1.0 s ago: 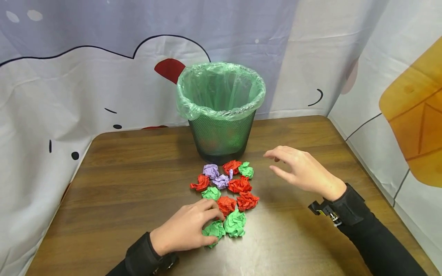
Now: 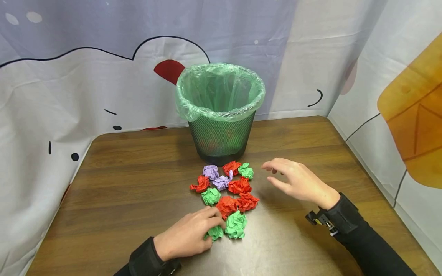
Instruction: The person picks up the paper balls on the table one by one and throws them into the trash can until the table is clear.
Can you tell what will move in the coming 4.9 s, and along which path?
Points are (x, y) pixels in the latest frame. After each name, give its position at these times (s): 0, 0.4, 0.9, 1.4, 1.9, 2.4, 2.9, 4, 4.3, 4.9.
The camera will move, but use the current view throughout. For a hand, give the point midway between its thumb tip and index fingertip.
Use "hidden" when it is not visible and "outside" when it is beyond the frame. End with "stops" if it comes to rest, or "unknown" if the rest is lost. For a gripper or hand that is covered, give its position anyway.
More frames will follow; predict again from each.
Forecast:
green crumpled paper ball: (215, 232) (213, 224) (208, 191) (203, 143) (198, 113) (197, 87) (201, 74) hidden hidden hidden
left hand: (215, 230) (213, 223) (209, 189) (204, 141) (198, 110) (197, 85) (203, 72) (195, 94) (188, 104) (186, 139)
right hand: (262, 173) (262, 174) (262, 176) (262, 178) (261, 177) (261, 178) (261, 178) (259, 183) (258, 184) (255, 185)

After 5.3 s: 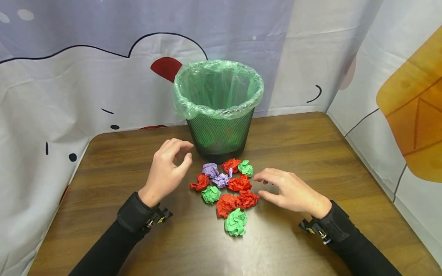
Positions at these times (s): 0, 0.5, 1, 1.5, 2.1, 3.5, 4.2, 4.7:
green crumpled paper ball: (235, 222) (235, 222) (235, 222) (235, 224) (237, 224) (241, 187) (245, 133) (240, 100)
left hand: (189, 150) (196, 158) (197, 160) (195, 161) (195, 164) (196, 172) (198, 176) (197, 177)
right hand: (253, 186) (244, 202) (235, 216) (231, 222) (233, 222) (243, 184) (249, 133) (245, 100)

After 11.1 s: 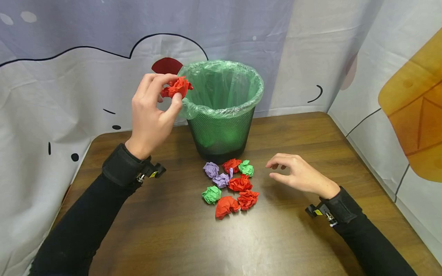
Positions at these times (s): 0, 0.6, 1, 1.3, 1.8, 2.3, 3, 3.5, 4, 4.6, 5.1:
red crumpled paper ball: (178, 87) (191, 79) (196, 72) (201, 74) hidden hidden hidden hidden hidden hidden hidden
left hand: (175, 87) (190, 78) (195, 72) (200, 73) (194, 84) (177, 103) (181, 137) (186, 155) (188, 163) (190, 170) (190, 173)
right hand: (265, 172) (266, 173) (266, 173) (265, 173) (265, 175) (262, 175) (260, 173) (254, 168) (245, 167) (242, 169) (248, 168)

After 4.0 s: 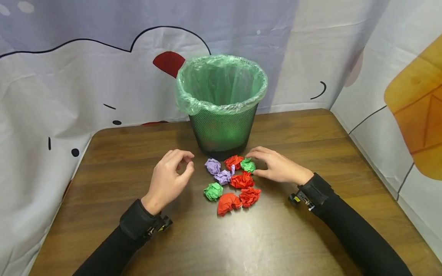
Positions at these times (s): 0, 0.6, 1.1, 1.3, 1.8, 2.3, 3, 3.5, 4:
small green crumpled paper ball: (248, 166) (248, 166) (252, 166) (254, 165) (264, 153) (272, 132) (274, 101) (264, 80) (249, 69)
left hand: (190, 160) (192, 167) (192, 170) (193, 171) (193, 174) (195, 178) (197, 182) stops
right hand: (247, 165) (244, 166) (250, 166) (253, 165) (262, 154) (272, 134) (275, 103) (266, 82) (251, 73)

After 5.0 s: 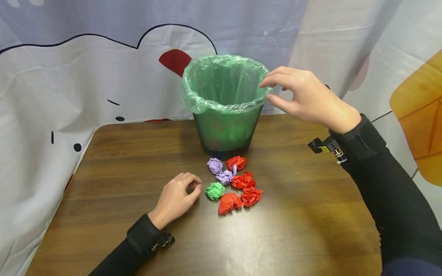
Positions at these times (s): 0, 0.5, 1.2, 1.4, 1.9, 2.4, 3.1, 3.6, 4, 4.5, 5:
green crumpled paper ball: (215, 191) (215, 191) (215, 191) (215, 191) (215, 191) (215, 191) (209, 185) (203, 159) (194, 133) (183, 101) (183, 72)

